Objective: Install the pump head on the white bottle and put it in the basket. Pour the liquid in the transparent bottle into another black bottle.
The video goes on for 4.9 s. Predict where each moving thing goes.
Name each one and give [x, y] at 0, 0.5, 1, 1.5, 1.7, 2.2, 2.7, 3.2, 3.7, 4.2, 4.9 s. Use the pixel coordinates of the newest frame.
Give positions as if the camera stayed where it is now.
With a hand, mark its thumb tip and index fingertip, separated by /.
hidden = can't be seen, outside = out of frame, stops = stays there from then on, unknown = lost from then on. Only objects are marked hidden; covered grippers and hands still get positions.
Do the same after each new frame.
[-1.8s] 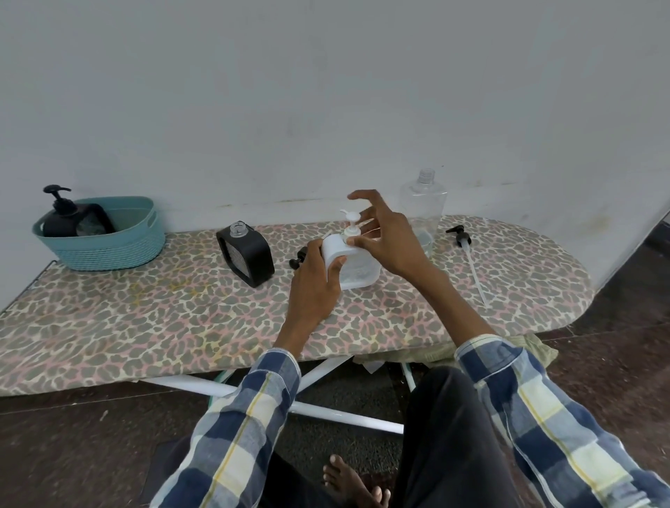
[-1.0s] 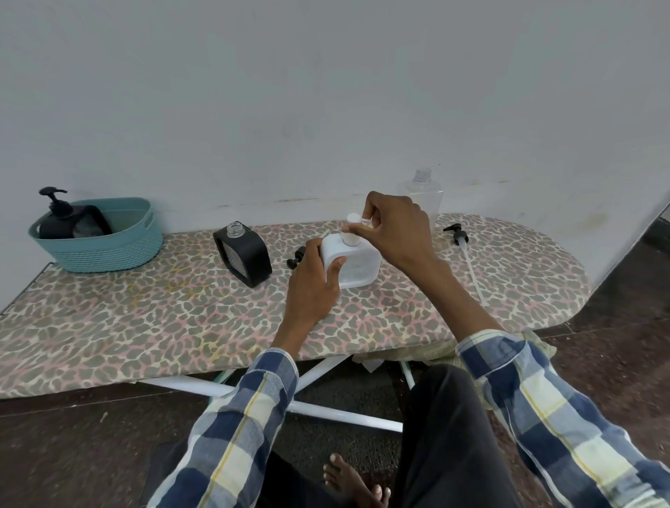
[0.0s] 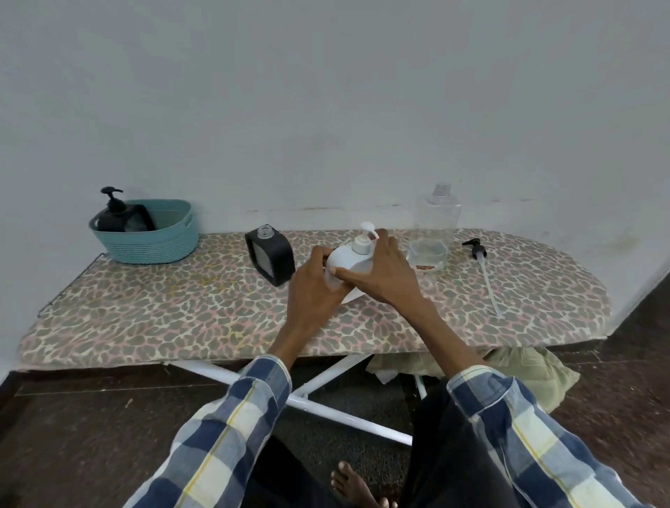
white square bottle: [350, 268] [238, 247] [149, 207] [144, 213] [141, 219] stops
white pump head: [365, 236] [251, 198] [161, 165] [142, 180] [137, 196] stops
black square bottle with clear window: [270, 256] [270, 256] [270, 256] [270, 256] [270, 256] [270, 256] [270, 256] [270, 256] [282, 246] [296, 253] [293, 250]
large transparent bottle: [434, 227] [434, 227] [434, 227] [434, 227] [434, 227] [434, 227] [434, 227] [434, 227] [434, 227] [434, 227] [366, 230]
left hand: [360, 277]/[334, 257] [229, 250]/[212, 243] [112, 230]/[86, 221] [129, 234]/[90, 225] [128, 234]/[91, 226] [130, 234]/[93, 225] [136, 235]/[97, 228] [258, 246]/[230, 229] [307, 259]/[261, 231] [319, 272]/[284, 232] [302, 266]/[284, 245]
right hand: [333, 271]/[370, 236] [219, 242]/[255, 195] [133, 204]/[166, 164] [133, 218]/[150, 180] [134, 231]/[149, 197] [135, 233]/[151, 199] [171, 215]/[179, 191] [259, 230]/[259, 223] [357, 232]/[351, 222] [416, 232]/[466, 222] [361, 259]/[372, 212]

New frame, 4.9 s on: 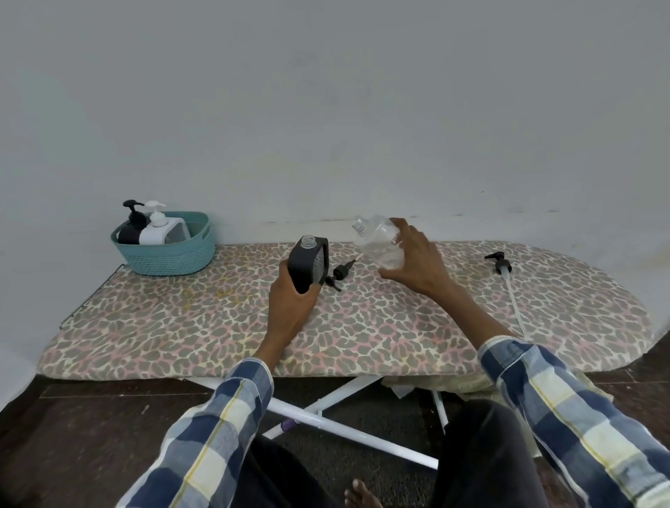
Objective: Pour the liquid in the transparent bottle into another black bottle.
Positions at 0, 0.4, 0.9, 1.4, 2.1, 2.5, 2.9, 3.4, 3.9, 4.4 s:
large transparent bottle: [383, 244] [373, 248] [364, 251] [368, 253] [365, 251] [367, 249] [371, 247] [375, 245] stops
left hand: [317, 281]/[299, 259] [284, 267]/[266, 248] [289, 264]/[289, 240] stops
right hand: [378, 275]/[390, 226] [370, 280]/[380, 229] [369, 281]/[370, 231] [372, 283]/[368, 231] [370, 279]/[360, 226] [373, 277]/[361, 225] [376, 276]/[361, 223] stops

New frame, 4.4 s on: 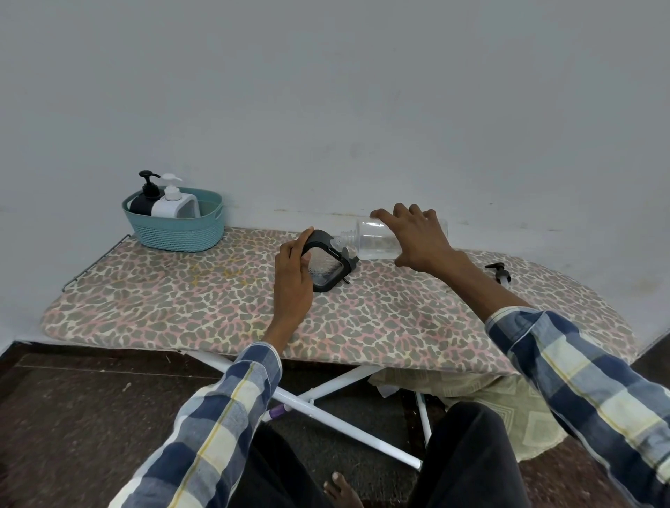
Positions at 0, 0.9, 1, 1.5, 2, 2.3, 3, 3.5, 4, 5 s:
right hand: [398, 264]/[377, 214] [402, 259]/[377, 213] [402, 259]/[377, 213] [403, 258]/[377, 213] [403, 257]/[377, 213] [404, 257]/[377, 214] [405, 254]/[377, 213] [406, 252]/[377, 213] stops

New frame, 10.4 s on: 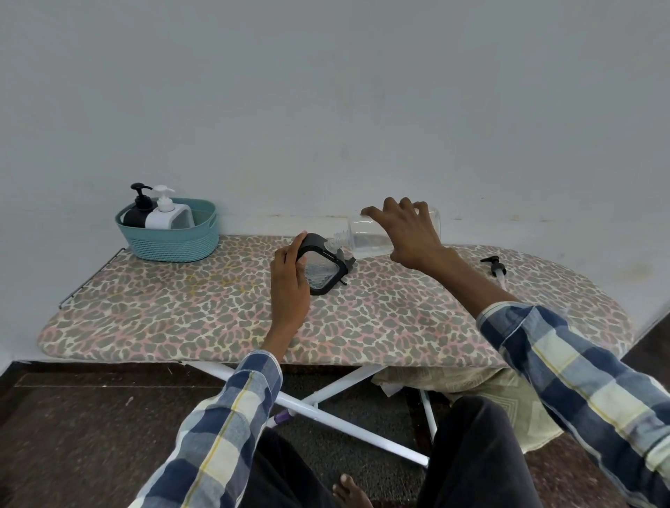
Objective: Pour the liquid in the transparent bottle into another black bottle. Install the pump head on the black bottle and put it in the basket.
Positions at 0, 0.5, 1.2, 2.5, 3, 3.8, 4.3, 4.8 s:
black square bottle with clear window: [321, 264] [312, 263] [302, 264] [304, 265] stops
black pump head with short tube: [350, 265] [350, 265] [350, 265] [357, 221] [356, 207] [306, 228] [310, 230] [304, 231]
large transparent bottle: [384, 235] [388, 238] [405, 236] stops
left hand: [297, 259]/[301, 233] [290, 257]/[287, 236] [282, 260]/[280, 253] [284, 260]/[283, 256] [285, 260]/[283, 255] [285, 262]/[282, 250] [293, 260]/[287, 241] [288, 262]/[284, 243]
right hand: [404, 248]/[370, 213] [370, 262]/[398, 219] [384, 246]/[421, 231] [357, 231]/[355, 218] [359, 207]/[356, 206] [309, 239]/[310, 233] [303, 241]/[316, 236] [298, 243]/[308, 237]

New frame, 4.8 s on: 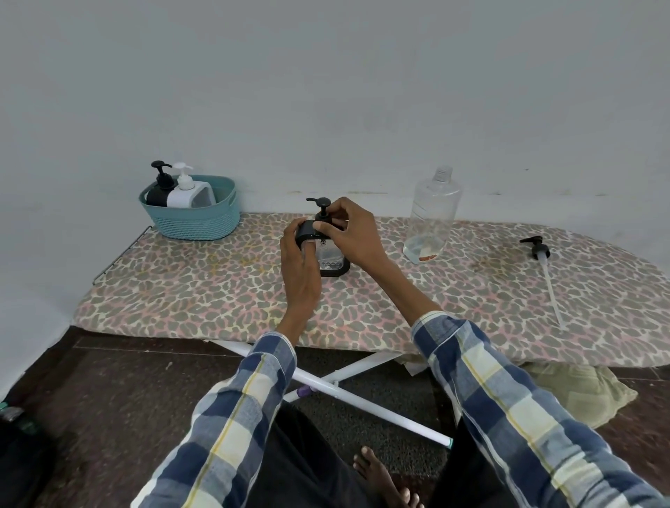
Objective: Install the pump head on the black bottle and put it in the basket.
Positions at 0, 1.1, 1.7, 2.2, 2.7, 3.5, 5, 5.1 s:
right hand: [317, 223]/[327, 216] [317, 224]/[332, 217] [325, 225]/[326, 212] [325, 226]/[324, 212] [320, 225]/[321, 214] [316, 225]/[327, 217] [326, 227]/[320, 193] [326, 228]/[327, 198]

